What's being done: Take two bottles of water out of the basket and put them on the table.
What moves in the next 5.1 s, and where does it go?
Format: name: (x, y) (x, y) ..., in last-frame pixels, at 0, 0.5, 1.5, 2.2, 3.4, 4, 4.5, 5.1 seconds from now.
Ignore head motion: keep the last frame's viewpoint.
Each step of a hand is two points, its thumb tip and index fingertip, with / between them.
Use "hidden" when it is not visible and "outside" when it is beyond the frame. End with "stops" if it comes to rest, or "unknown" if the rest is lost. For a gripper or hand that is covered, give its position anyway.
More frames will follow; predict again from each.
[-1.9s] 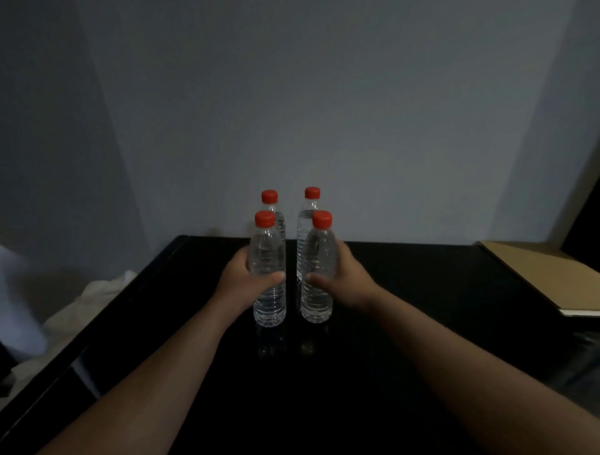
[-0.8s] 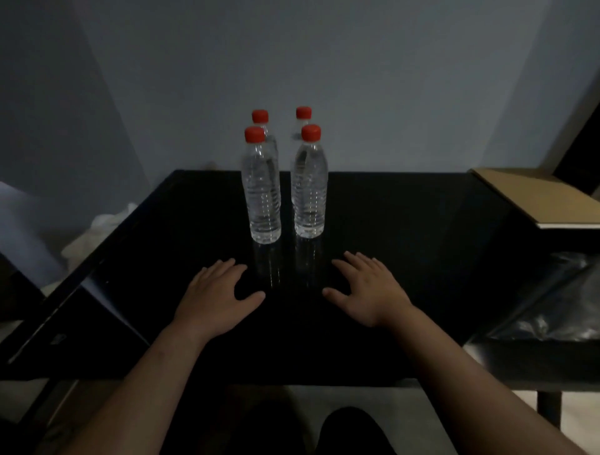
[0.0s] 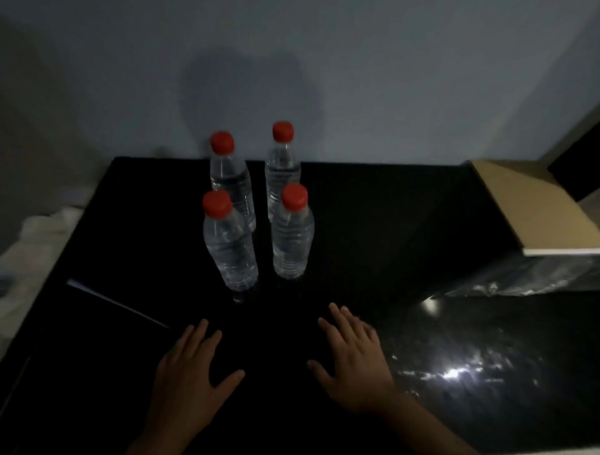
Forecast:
left hand: (244, 370)/(221, 329) (235, 357)/(241, 328) outside outside outside outside outside outside
right hand: (308, 357)/(316, 312) (375, 335)/(369, 327) outside outside outside outside outside outside

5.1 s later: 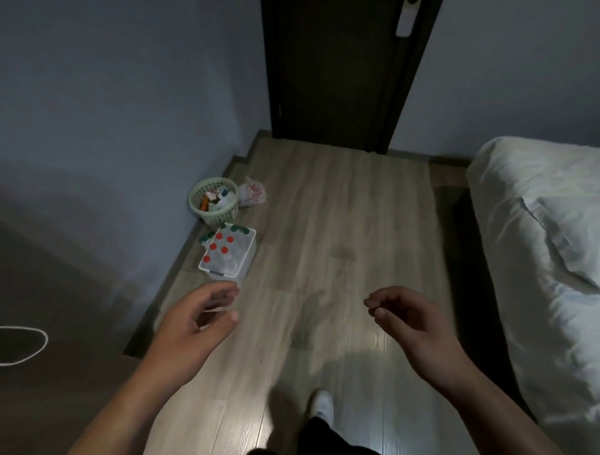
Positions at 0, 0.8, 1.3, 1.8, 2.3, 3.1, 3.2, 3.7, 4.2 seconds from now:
left hand: (235, 320)/(241, 285) (231, 165)/(231, 154) (236, 121)/(236, 113) (218, 114)/(212, 111) (215, 158)/(207, 161) (237, 248)/(228, 247) (233, 248)/(223, 247) (229, 250)/(223, 248) (227, 258)/(222, 257)
right hand: (374, 311)/(368, 306) (295, 163)/(291, 159) (297, 120)/(292, 116) (261, 99)/(255, 96) (232, 152)/(228, 148) (237, 236)/(229, 232) (233, 237)/(224, 232) (230, 243)/(229, 241) (229, 248)/(229, 246)

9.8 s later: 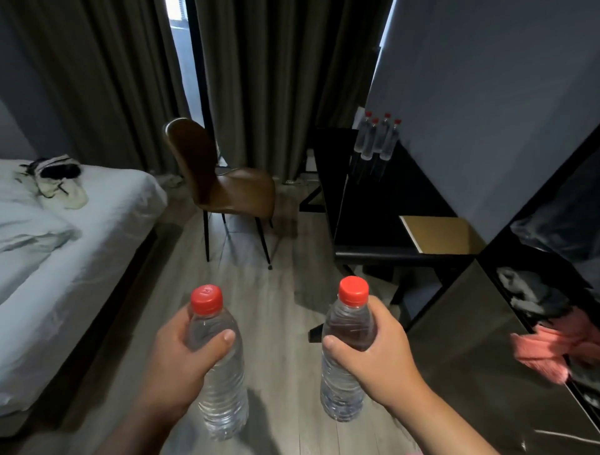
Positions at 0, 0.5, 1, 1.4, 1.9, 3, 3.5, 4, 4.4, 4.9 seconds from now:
clear water bottle with red cap: (217, 364) (239, 231) (241, 151) (229, 116) (255, 93) (330, 86) (349, 84) (354, 97) (355, 103) (340, 123)
clear water bottle with red cap: (347, 351) (317, 241) (294, 165) (271, 131) (287, 110) (343, 99) (352, 101) (356, 116) (360, 119) (344, 130)
left hand: (234, 339)/(228, 318) (250, 231)/(247, 225) (249, 157)/(246, 158) (236, 125)/(235, 127) (263, 104)/(265, 106) (334, 96)/(336, 99) (351, 101)/(356, 102) (356, 113)/(359, 118) (359, 119)/(363, 121) (349, 129)/(356, 132)
right hand: (324, 345)/(337, 314) (309, 248)/(322, 236) (288, 176)/(297, 170) (267, 143)/(275, 139) (287, 124)/(296, 120) (340, 108)/(348, 112) (350, 111)/(357, 115) (353, 129)/(362, 129) (362, 130)/(369, 131) (349, 135)/(358, 137)

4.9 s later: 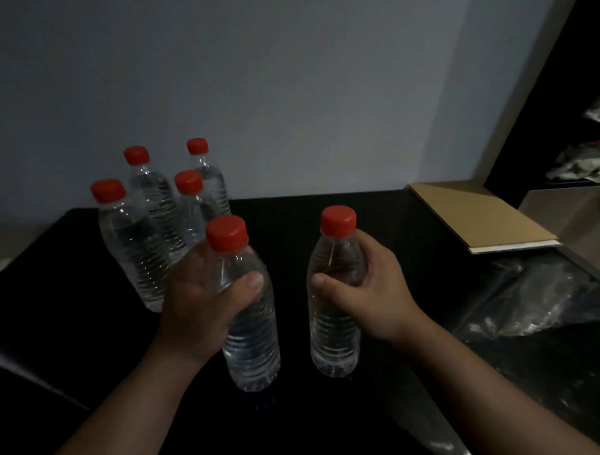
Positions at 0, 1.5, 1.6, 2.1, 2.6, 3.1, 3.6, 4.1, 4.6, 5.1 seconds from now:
clear water bottle with red cap: (243, 308) (198, 309) (204, 300) (223, 275) (221, 276) (219, 273) (219, 273) (219, 273) (219, 273) hidden
clear water bottle with red cap: (336, 296) (297, 300) (295, 289) (286, 255) stops
left hand: (254, 274)/(250, 254) (230, 366)/(208, 338) (233, 357)/(214, 327) (248, 327)/(227, 307) (244, 336)/(221, 301) (197, 426)/(184, 367) (199, 433)/(187, 378) (194, 437)/(179, 408) (355, 362)/(362, 325) outside
right hand: (312, 281)/(319, 250) (282, 353)/(294, 303) (281, 342)/(295, 293) (273, 302)/(286, 261) (282, 333)/(284, 308) (285, 410)/(299, 354) (283, 411)/(302, 365) (290, 407)/(309, 372) (508, 353)/(497, 337) unknown

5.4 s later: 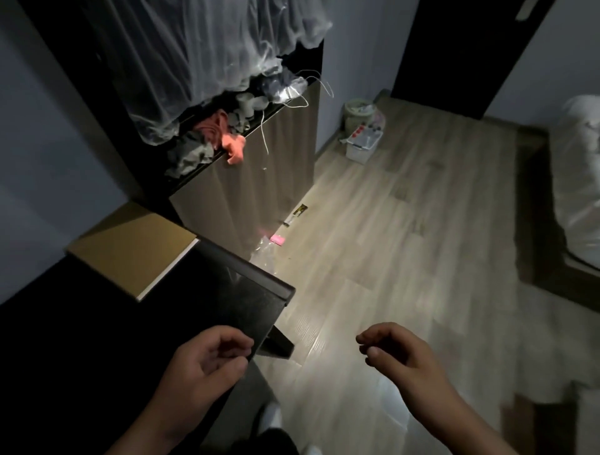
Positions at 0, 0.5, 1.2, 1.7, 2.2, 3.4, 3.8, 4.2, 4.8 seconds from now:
left hand: (243, 367)/(251, 344) (254, 258)/(258, 242) (390, 171)/(390, 173) (381, 131)/(382, 126) (382, 85)/(382, 83) (405, 40)/(406, 36) (419, 15)/(418, 17) (430, 9)/(430, 13) (418, 7)/(415, 12)
right hand: (365, 352)/(361, 344) (333, 251)/(328, 245) (445, 199)/(447, 189) (435, 142)/(432, 137) (424, 91)/(423, 88) (441, 35)/(439, 37) (447, 21)/(446, 21) (458, 25)/(458, 23) (438, 17)/(436, 14)

